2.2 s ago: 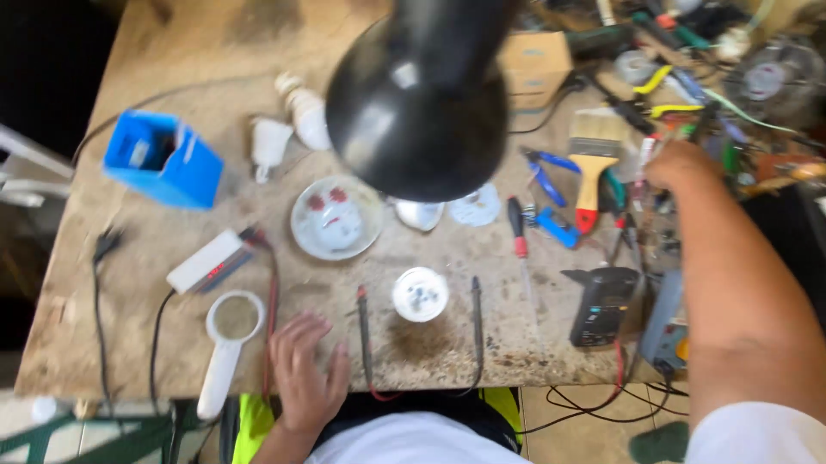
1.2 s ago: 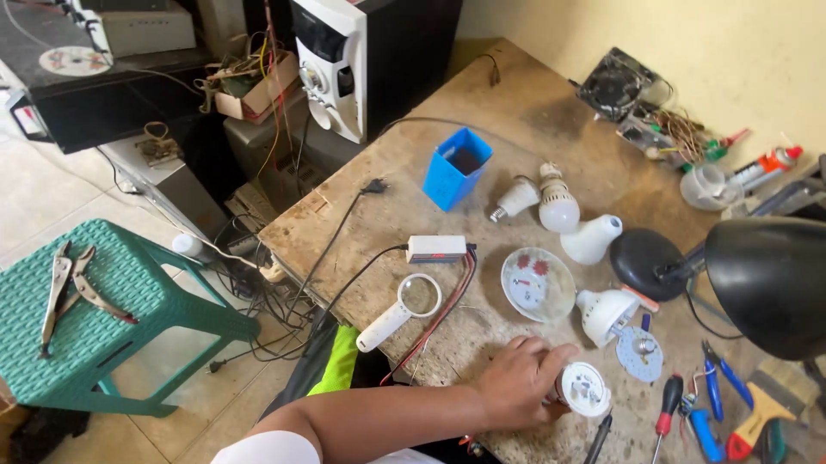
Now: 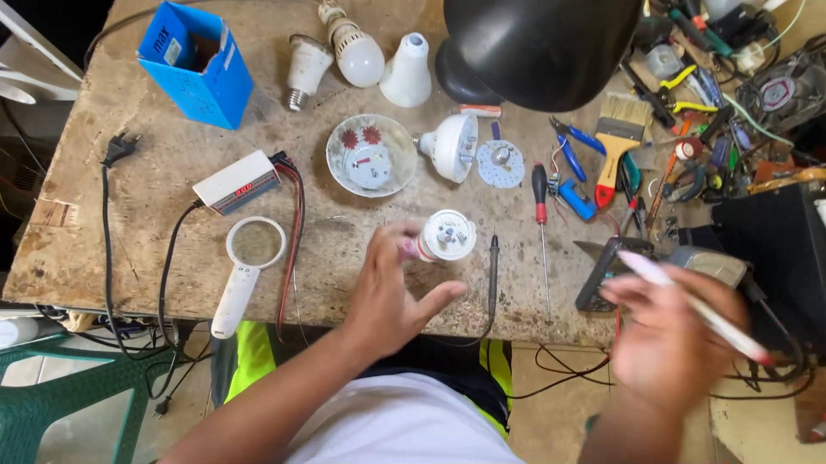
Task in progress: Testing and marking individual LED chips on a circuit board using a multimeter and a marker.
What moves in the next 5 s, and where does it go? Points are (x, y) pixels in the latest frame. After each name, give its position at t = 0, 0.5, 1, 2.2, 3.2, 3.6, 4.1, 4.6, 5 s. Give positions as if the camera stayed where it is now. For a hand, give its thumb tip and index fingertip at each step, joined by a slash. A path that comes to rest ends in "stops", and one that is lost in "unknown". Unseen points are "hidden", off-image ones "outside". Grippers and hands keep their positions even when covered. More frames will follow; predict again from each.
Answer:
white marker with red end: (694, 307) (532, 247) (515, 275) (515, 277) (513, 274) (514, 274) (520, 271) (518, 271) (560, 246)
pink marker cap: (408, 246) (404, 227) (399, 245) (406, 249) (406, 249) (406, 247) (408, 242) stops
open white bulb with LED board: (448, 236) (448, 240) (446, 257) (449, 261) (449, 260) (449, 260) (451, 256) (451, 256) (450, 235)
left hand: (458, 290)/(419, 235) (455, 269)/(414, 235) (456, 282)/(413, 255) (457, 286)/(416, 261) (456, 285)/(415, 261) (455, 286)/(416, 261) (457, 283)/(417, 256) (457, 282)/(418, 257) (453, 260)/(420, 234)
right hand: (665, 288)/(666, 272) (501, 235)/(502, 227) (480, 260)/(484, 253) (479, 263)/(483, 256) (479, 261)/(484, 254) (481, 262)/(485, 254) (486, 257)/(489, 252) (484, 258)/(487, 250) (529, 233)/(530, 228)

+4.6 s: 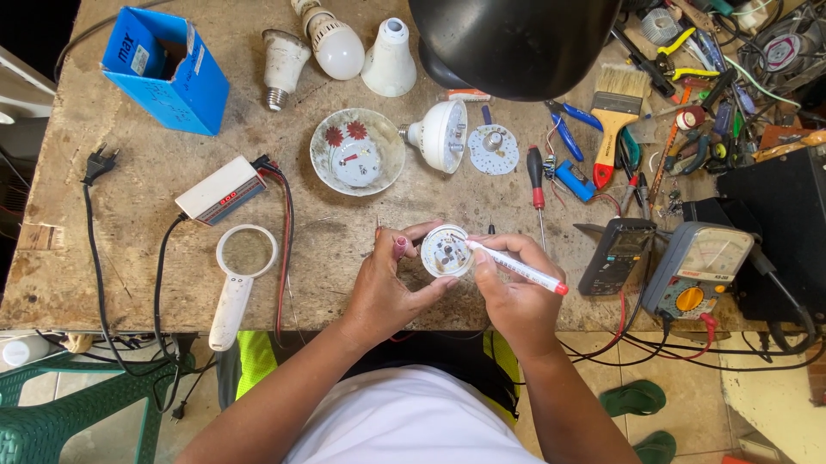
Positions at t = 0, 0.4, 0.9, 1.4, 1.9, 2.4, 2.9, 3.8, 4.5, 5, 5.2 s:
white marker with red end: (515, 266) (557, 237) (524, 263) (514, 265) (510, 268) (511, 270) (510, 269) (509, 268) (507, 269) (513, 269) (515, 268)
open white bulb with LED board: (447, 251) (444, 230) (447, 242) (446, 249) stops
left hand: (453, 280)/(411, 257) (448, 257)/(411, 234) (452, 269)/(416, 242) (452, 279)/(411, 253) stops
right hand: (478, 254)/(482, 246) (524, 224)/(525, 219) (483, 249)/(486, 241) stops

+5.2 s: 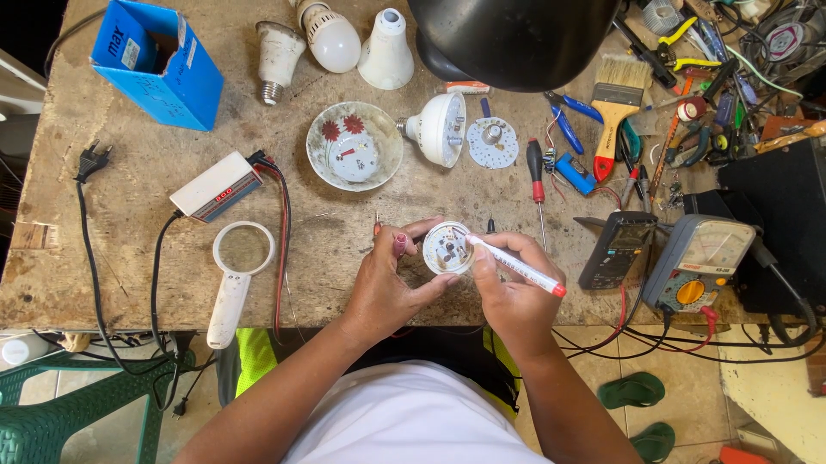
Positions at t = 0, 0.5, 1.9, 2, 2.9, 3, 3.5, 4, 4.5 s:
white marker with red end: (515, 264) (516, 263) (468, 318) (468, 326) (565, 243) stops
pink marker cap: (400, 240) (399, 239) (415, 302) (416, 312) (568, 217) stops
open white bulb with LED board: (448, 249) (448, 247) (445, 227) stops
test probe with red lead: (377, 227) (377, 227) (377, 227) (377, 227) (385, 240) (385, 261) (393, 242) (389, 220) (389, 219)
test probe with black lead: (490, 226) (490, 226) (490, 226) (490, 226) (488, 244) (512, 238) (527, 243) (517, 237) (511, 247)
left hand: (456, 277)/(412, 254) (457, 276)/(413, 253) (427, 276)/(400, 294) (428, 286)/(402, 307) (381, 270)/(392, 260) (370, 283)/(396, 263) (408, 229)/(409, 191) (411, 223)/(409, 213) (414, 224)/(412, 217)
right hand: (481, 250)/(485, 241) (482, 250)/(486, 243) (426, 315)/(428, 300) (423, 324)/(425, 309) (493, 278)/(485, 264) (512, 273)/(491, 262) (506, 237)/(500, 211) (487, 222)/(487, 209) (483, 231)/(481, 223)

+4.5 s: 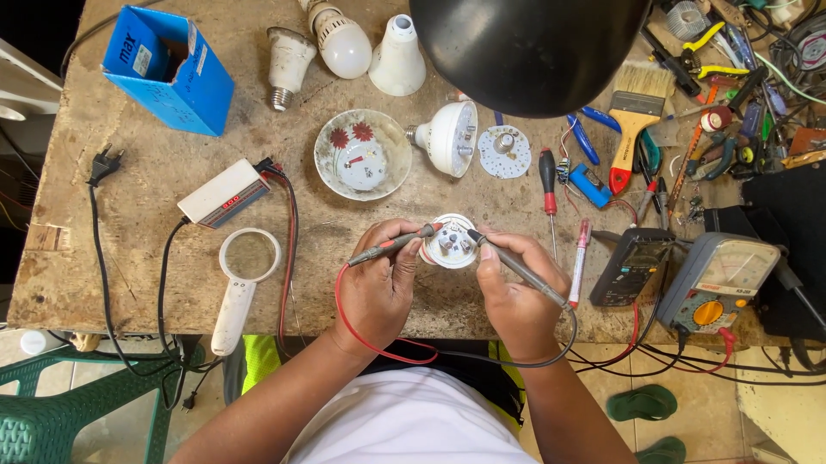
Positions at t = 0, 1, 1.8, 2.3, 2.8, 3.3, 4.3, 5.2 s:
open white bulb with LED board: (450, 241) (450, 241) (450, 241) (450, 241) (450, 241) (460, 209) (466, 206) (466, 206)
test probe with red lead: (390, 245) (391, 245) (372, 255) (382, 253) (383, 254) (396, 209) (396, 175) (417, 223)
test probe with black lead: (519, 268) (519, 267) (513, 270) (519, 267) (526, 264) (501, 234) (531, 193) (541, 206)
left hand: (419, 240)/(417, 232) (419, 241)/(418, 232) (417, 243)/(415, 232) (418, 243)/(418, 233) (416, 243)/(414, 234) (418, 201)/(422, 194) (425, 202)/(425, 188) (434, 213)/(430, 203)
right hand: (490, 249)/(489, 240) (490, 246)/(490, 237) (488, 249)/(488, 241) (490, 246)/(491, 239) (489, 253)/(493, 224) (451, 234)/(497, 216) (495, 186)/(502, 168) (497, 194)/(498, 190)

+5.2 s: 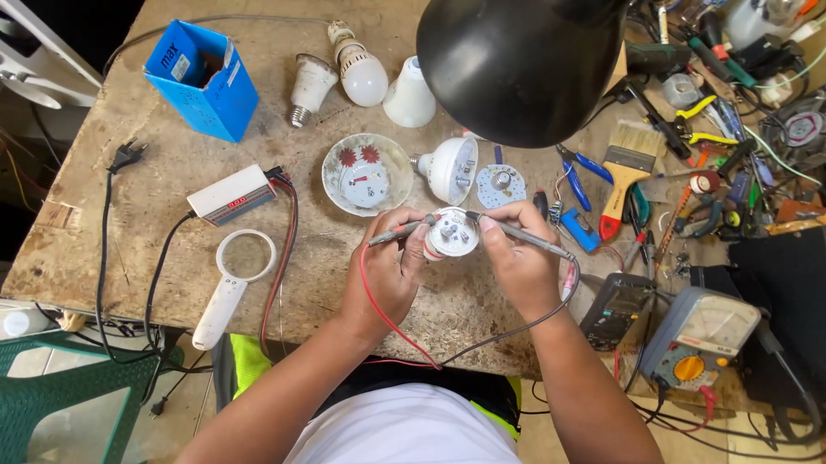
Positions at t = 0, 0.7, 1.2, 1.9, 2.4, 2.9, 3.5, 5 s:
test probe with black lead: (523, 236) (530, 227) (527, 226) (532, 228) (525, 218) stops
right hand: (484, 221)/(485, 218) (500, 214)/(497, 216) (495, 213)/(492, 215) (491, 219)/(489, 215) (489, 211)/(486, 213) (492, 212)/(490, 216) (494, 215)/(494, 216) (484, 214)/(487, 216)

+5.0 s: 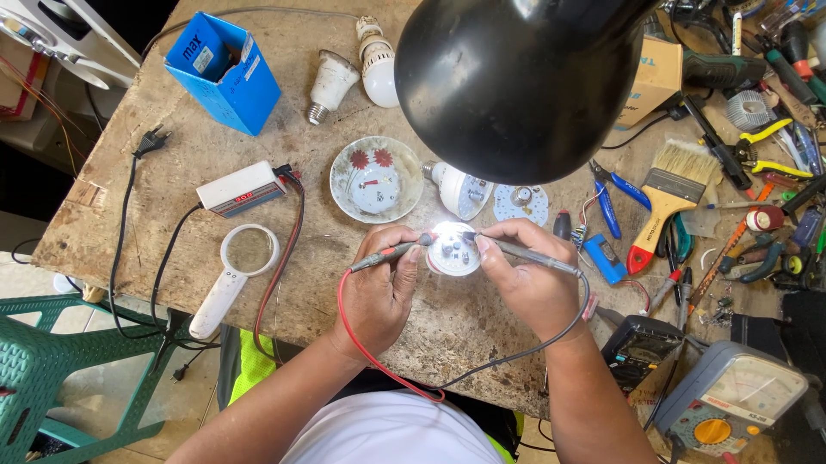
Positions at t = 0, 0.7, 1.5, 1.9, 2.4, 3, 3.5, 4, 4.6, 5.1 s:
test probe with black lead: (527, 254) (527, 254) (525, 254) (524, 254) (524, 253) (525, 255) (526, 252) (526, 253) (521, 257) (505, 241)
right hand: (480, 239)/(484, 240) (485, 237)/(489, 238) (486, 236)/(488, 235) (484, 236)/(489, 234) (486, 234)/(489, 230) (483, 239)/(488, 235) (487, 233)/(492, 232) (488, 238)/(491, 236) (488, 219)/(481, 200) (455, 227)/(472, 219)

